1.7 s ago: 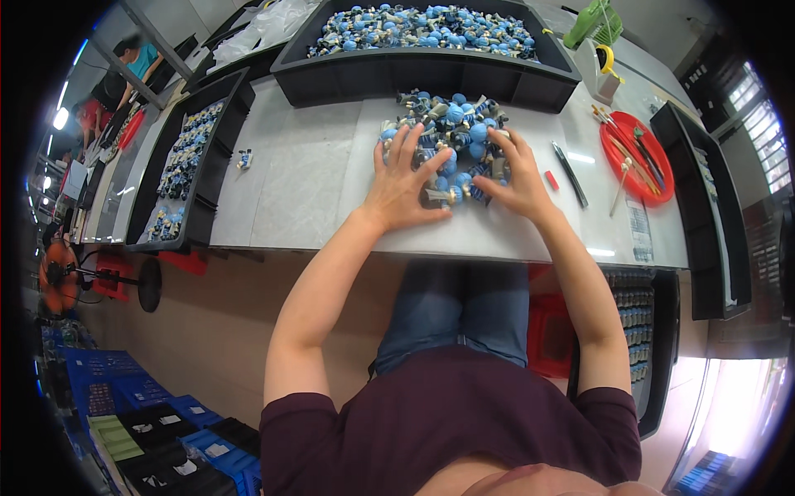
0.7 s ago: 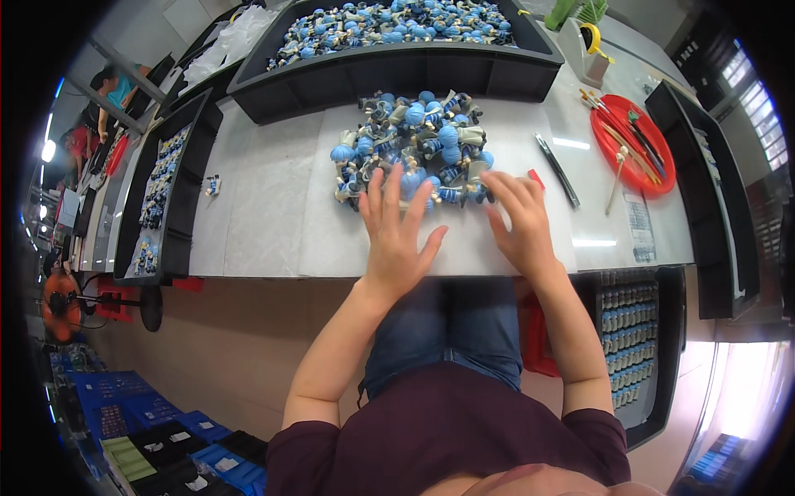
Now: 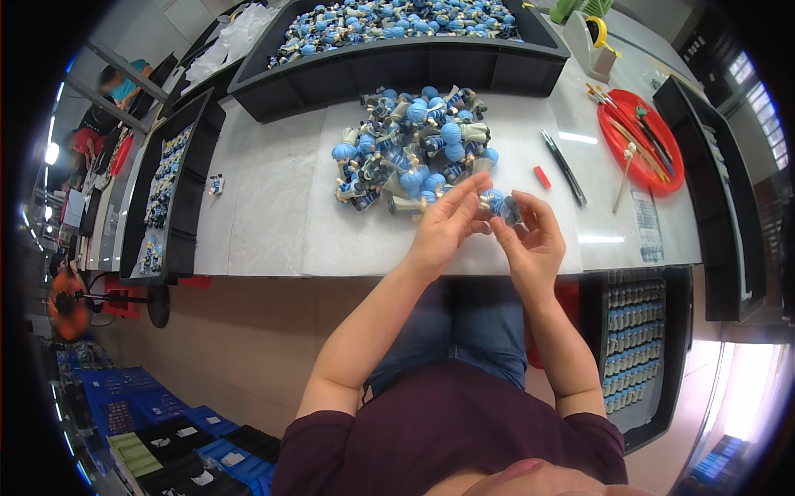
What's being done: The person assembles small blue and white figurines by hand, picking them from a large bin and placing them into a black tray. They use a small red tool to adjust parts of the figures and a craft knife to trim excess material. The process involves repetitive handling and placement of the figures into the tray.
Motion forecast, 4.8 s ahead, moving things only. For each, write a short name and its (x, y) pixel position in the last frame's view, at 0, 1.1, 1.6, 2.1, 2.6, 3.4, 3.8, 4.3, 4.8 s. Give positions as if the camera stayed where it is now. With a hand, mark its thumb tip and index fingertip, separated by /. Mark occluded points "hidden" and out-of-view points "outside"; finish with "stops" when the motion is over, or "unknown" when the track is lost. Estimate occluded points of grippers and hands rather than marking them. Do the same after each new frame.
blue-haired figurine: (501, 206) (508, 240) (515, 237) (497, 222) (501, 227) (503, 229) stops
black craft knife: (564, 167) (564, 167) (564, 167) (557, 153) (546, 218) hidden hidden hidden hidden
left hand: (473, 193)/(487, 175) (498, 226)/(509, 228) (514, 245)/(518, 228) (510, 236)/(507, 216) (511, 243)/(509, 216) (513, 244)/(511, 218) stops
right hand: (494, 221)/(514, 191) (532, 210)/(521, 210) (522, 228)/(527, 209) (560, 148)/(563, 137) (545, 218)/(544, 203) (524, 228)/(529, 223) stops

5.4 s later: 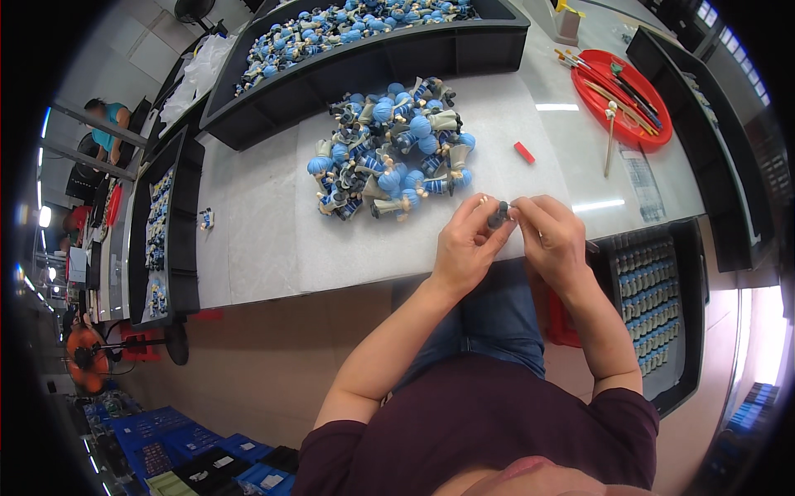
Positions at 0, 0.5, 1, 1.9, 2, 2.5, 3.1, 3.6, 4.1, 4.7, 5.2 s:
blue-haired figurine: (497, 216) (498, 216) (498, 216) (499, 216) (499, 216) (499, 215) (495, 216) (495, 221) (514, 199) (504, 210) (498, 209)
left hand: (509, 225)/(502, 201) (510, 226)/(502, 202) (510, 225)/(503, 204) (511, 226)/(502, 204) (511, 225)/(503, 203) (511, 227)/(502, 203) (508, 228)/(502, 203) (504, 237)/(490, 194) (501, 216)/(501, 169) (485, 194)/(495, 176) (483, 198)/(486, 176)

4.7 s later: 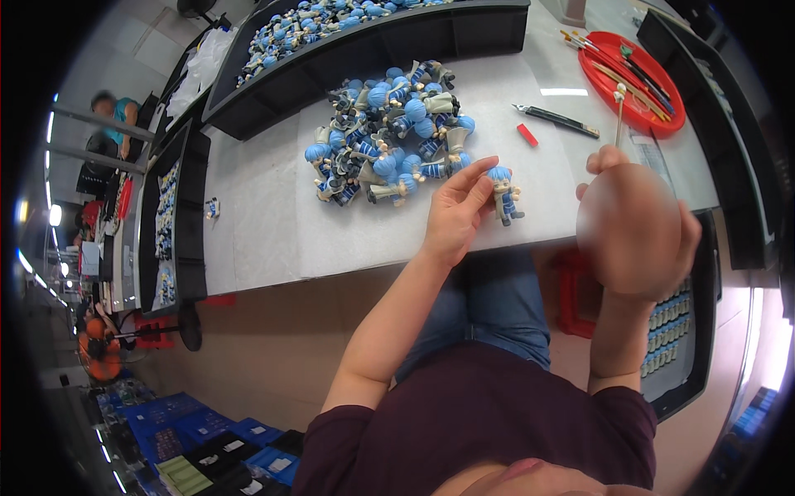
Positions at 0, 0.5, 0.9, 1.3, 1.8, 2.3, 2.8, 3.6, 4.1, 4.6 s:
left hand: (485, 177)/(496, 159) (483, 182)/(487, 159) (481, 181)/(489, 162) (484, 183)/(490, 162) (485, 186)/(491, 170) (489, 188)/(493, 172) (481, 178)/(494, 166) (479, 180)/(489, 164) (487, 188)/(489, 166) (494, 197)/(493, 169)
right hand: (687, 208)/(644, 216) (684, 461)/(651, 460) (644, 478)/(645, 479) (553, 219)/(576, 170) (509, 218)/(526, 181) (510, 219)/(527, 186) (499, 228)/(529, 188) (514, 208)/(524, 185) (526, 198)/(517, 189) (528, 200)/(515, 192)

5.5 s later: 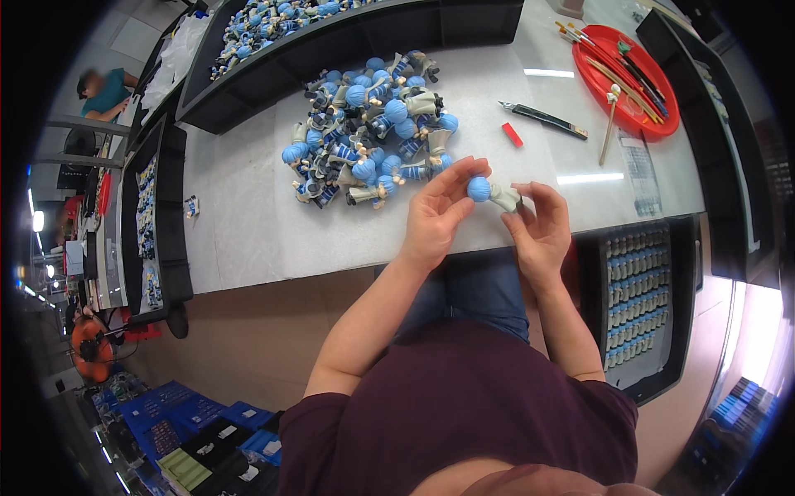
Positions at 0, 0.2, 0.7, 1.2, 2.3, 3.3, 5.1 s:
blue-haired figurine: (493, 193) (493, 194) (493, 195) (494, 199) (498, 215) (572, 268) hidden
left hand: (474, 205)/(471, 158) (472, 205)/(471, 158) (471, 204)/(473, 159) (480, 208)/(482, 169) (501, 230)/(482, 174) (560, 271)/(569, 252) (464, 209)/(476, 197)
right hand: (505, 216)/(531, 183) (503, 218)/(531, 183) (504, 219)/(533, 184) (504, 223)/(534, 190) (500, 217)/(500, 193) (572, 286)/(591, 276) (602, 222)/(611, 207)

